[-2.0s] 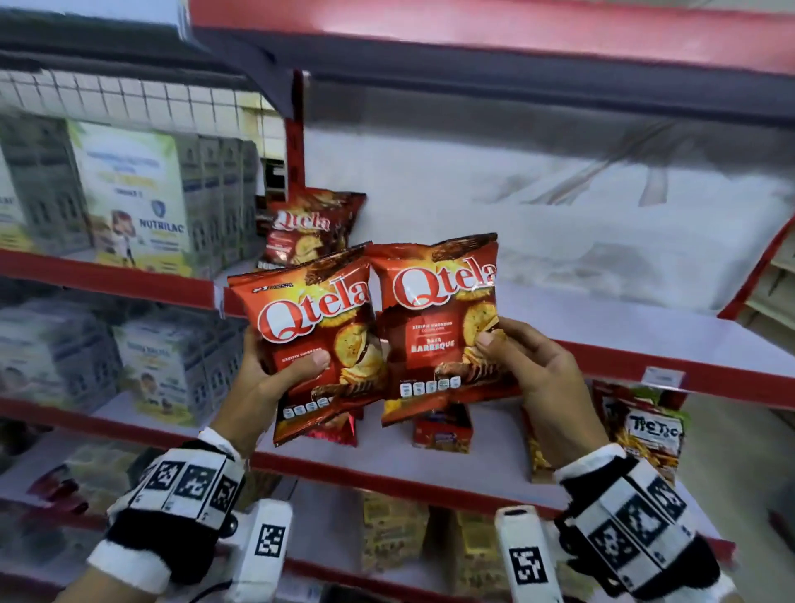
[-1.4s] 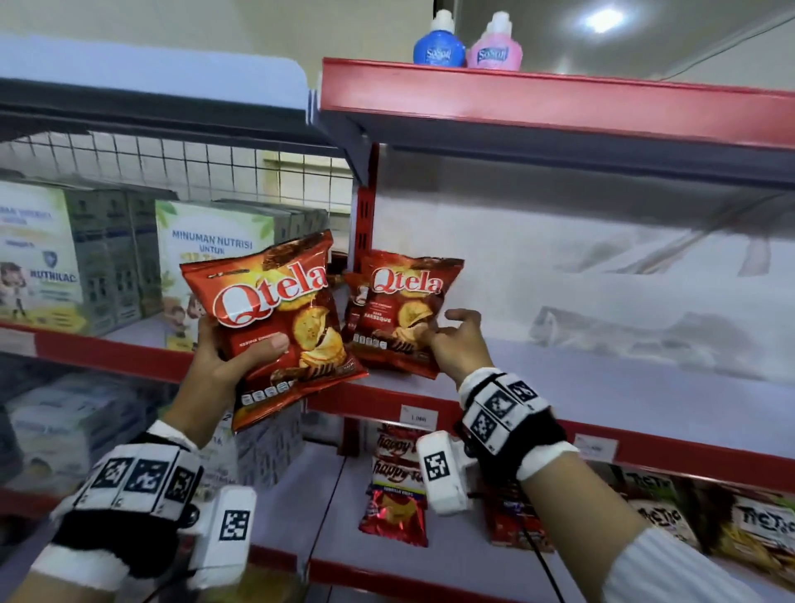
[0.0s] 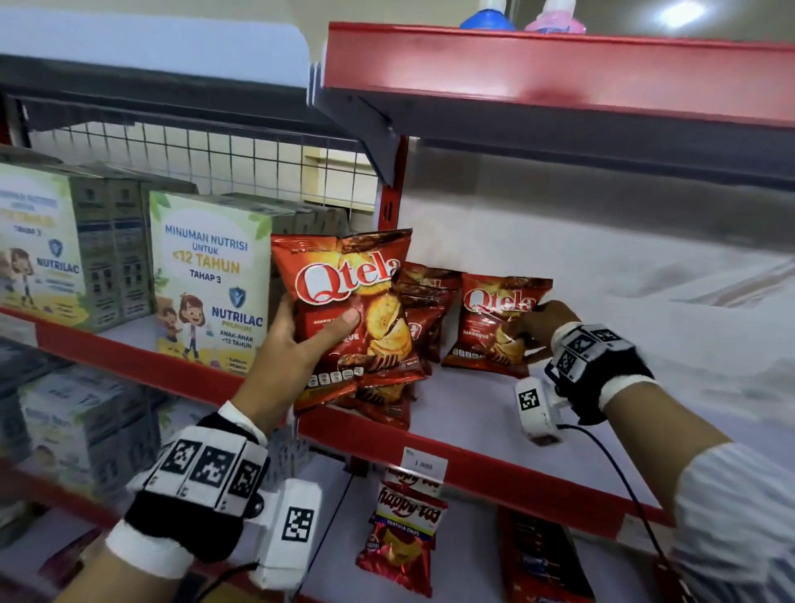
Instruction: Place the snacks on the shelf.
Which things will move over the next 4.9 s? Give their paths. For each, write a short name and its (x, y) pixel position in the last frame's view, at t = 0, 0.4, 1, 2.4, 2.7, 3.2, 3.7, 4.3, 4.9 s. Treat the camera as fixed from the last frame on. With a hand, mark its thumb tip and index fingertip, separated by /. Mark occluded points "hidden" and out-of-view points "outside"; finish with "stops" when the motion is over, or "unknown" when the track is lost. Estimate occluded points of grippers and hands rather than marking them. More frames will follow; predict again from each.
red Qtela chips bag: (494, 323) (493, 325) (513, 324) (513, 324) (513, 324) (513, 324) hidden hidden hidden
red Qtela chips bag: (352, 313) (381, 329) (504, 345) (462, 342) (462, 342) (462, 342) hidden hidden hidden
red Qtela chips bag: hidden (312, 274) (383, 350) (366, 344) (366, 344) (366, 344) hidden hidden hidden
left hand: (352, 318)/(327, 276) (374, 340)/(352, 296) (406, 344)/(399, 320) (395, 372)/(399, 349) (432, 384)/(438, 378) outside outside outside outside
right hand: (500, 333)/(513, 329) (500, 306)/(524, 303) (512, 326)/(544, 266) (520, 293)/(550, 277) (557, 342)/(559, 345) outside outside outside outside

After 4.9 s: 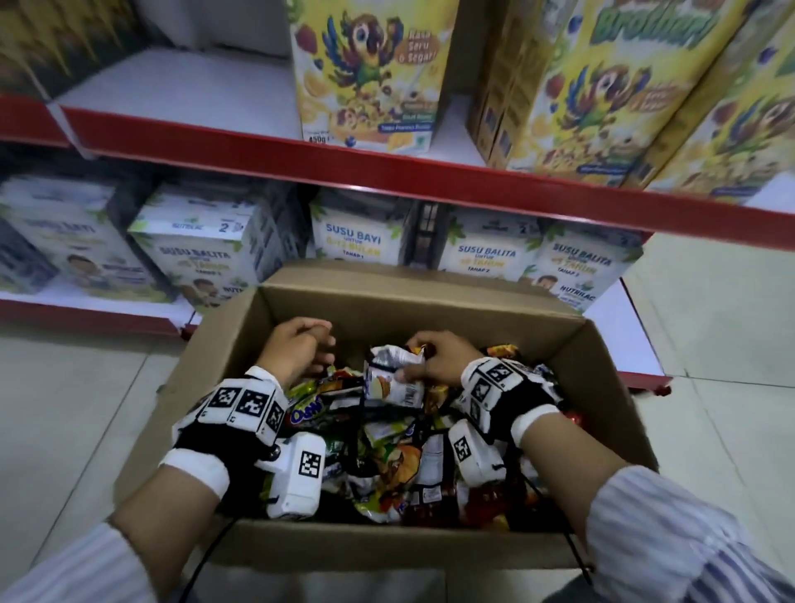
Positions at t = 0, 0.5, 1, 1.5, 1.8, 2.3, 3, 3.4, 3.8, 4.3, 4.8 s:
black and orange TicTac packet: (394, 377) (359, 300) (339, 315) (321, 304) (350, 299) (334, 269) (230, 316) (201, 315) (216, 301) (308, 243) outside
black and orange TicTac packet: hidden hidden hidden (440, 297) (434, 272) (396, 304) (304, 326) (279, 312) (295, 299) (387, 252) outside
black and orange TicTac packet: hidden hidden hidden hidden hidden hidden hidden hidden (382, 357) (475, 255) outside
left hand: (324, 326)/(331, 326) (377, 260)/(390, 288) (324, 293)/(336, 296) (319, 295)/(321, 280) (336, 269)/(348, 273) (372, 285)/(354, 256) (281, 332)/(268, 291) (254, 316)/(247, 289) (268, 306)/(265, 286) (359, 248)/(345, 234) outside
right hand: (394, 377)/(402, 356) (373, 355)/(376, 291) (426, 434)/(393, 420) (472, 292)/(470, 292) (473, 281)/(471, 277) (425, 282)/(442, 248) (360, 388)/(362, 361) (366, 430)/(361, 406) (382, 347)/(388, 340) (475, 217)/(462, 233) outside

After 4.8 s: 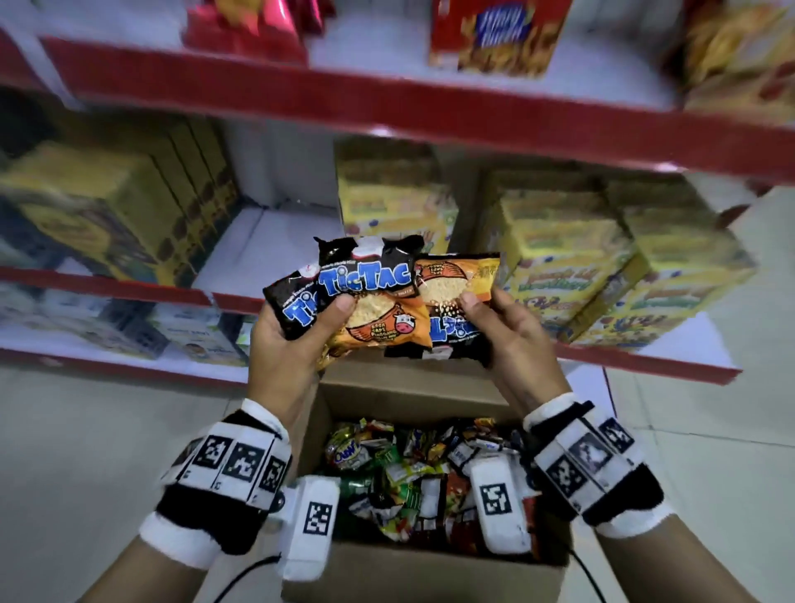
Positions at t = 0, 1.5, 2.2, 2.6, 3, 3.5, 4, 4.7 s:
black and orange TicTac packet: (296, 303) hidden hidden hidden outside outside stops
black and orange TicTac packet: (373, 295) hidden hidden hidden hidden outside outside outside
black and orange TicTac packet: (453, 306) hidden outside outside stops

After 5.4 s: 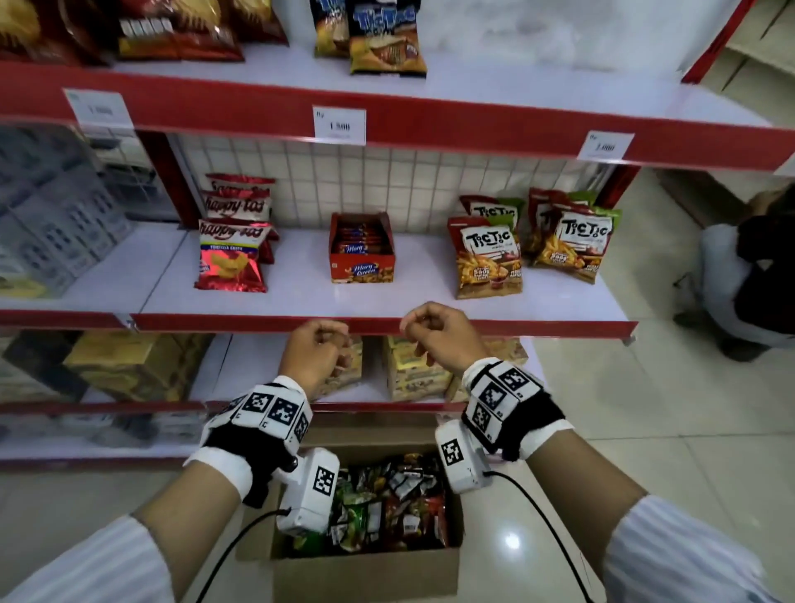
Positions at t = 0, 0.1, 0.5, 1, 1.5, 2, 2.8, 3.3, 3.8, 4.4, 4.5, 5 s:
black and orange TicTac packet: hidden hidden hidden hidden (373, 481) (354, 465) (372, 480) (350, 462) (352, 462) (344, 448) (345, 452) (340, 457)
black and orange TicTac packet: hidden hidden hidden hidden hidden hidden hidden (407, 469) (374, 456) (369, 457) (376, 465) (367, 470)
left hand: (339, 329)/(348, 327) (332, 365)/(340, 364) (329, 434)/(336, 433) (343, 454)/(348, 453) (336, 458)/(339, 461) (334, 451)/(355, 458) (366, 483)/(363, 452) (348, 460)/(337, 447) (347, 452)/(351, 452) (355, 455)/(356, 438) (346, 451)/(347, 434) (356, 469)/(351, 456)
right hand: (405, 321)/(405, 324) (401, 360)/(399, 362) (380, 449)/(376, 449) (394, 474)/(390, 459) (382, 472)/(381, 467) (369, 465)/(368, 464) (376, 471)/(374, 466) (411, 471)/(411, 461) (386, 458)/(383, 453) (377, 458)/(385, 438) (380, 456)/(379, 442) (400, 455)/(407, 455)

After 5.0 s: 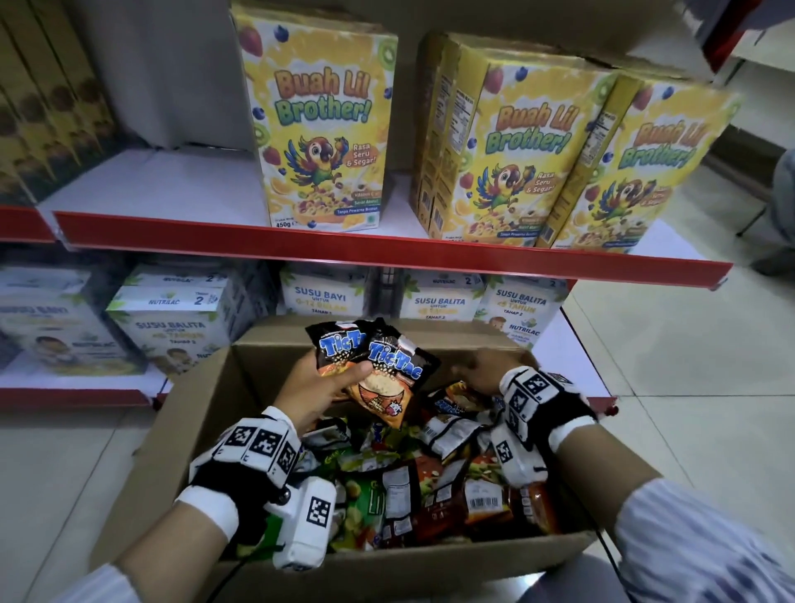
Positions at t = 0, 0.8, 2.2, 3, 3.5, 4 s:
black and orange TicTac packet: (338, 347) (302, 337) outside hidden hidden hidden
black and orange TicTac packet: (393, 374) (356, 348) outside hidden hidden hidden
black and orange TicTac packet: (457, 397) (449, 343) outside hidden hidden hidden
left hand: (370, 366)/(359, 350) (339, 349)/(311, 334) outside unknown
right hand: (452, 360)/(459, 368) (464, 331)/(458, 319) outside unknown

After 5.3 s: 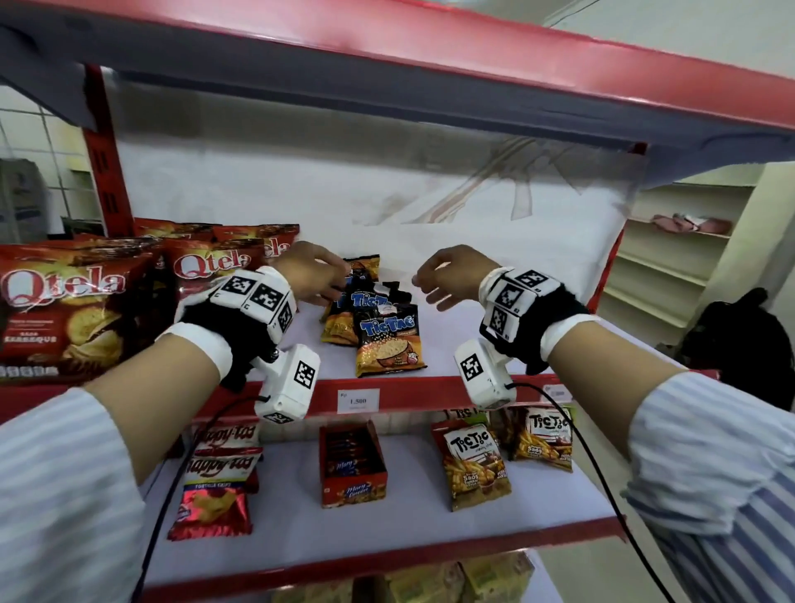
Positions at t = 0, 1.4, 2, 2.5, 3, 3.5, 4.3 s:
left hand: (348, 269)/(348, 276) outside outside outside outside outside outside
right hand: (414, 281)/(419, 287) outside outside outside outside outside outside

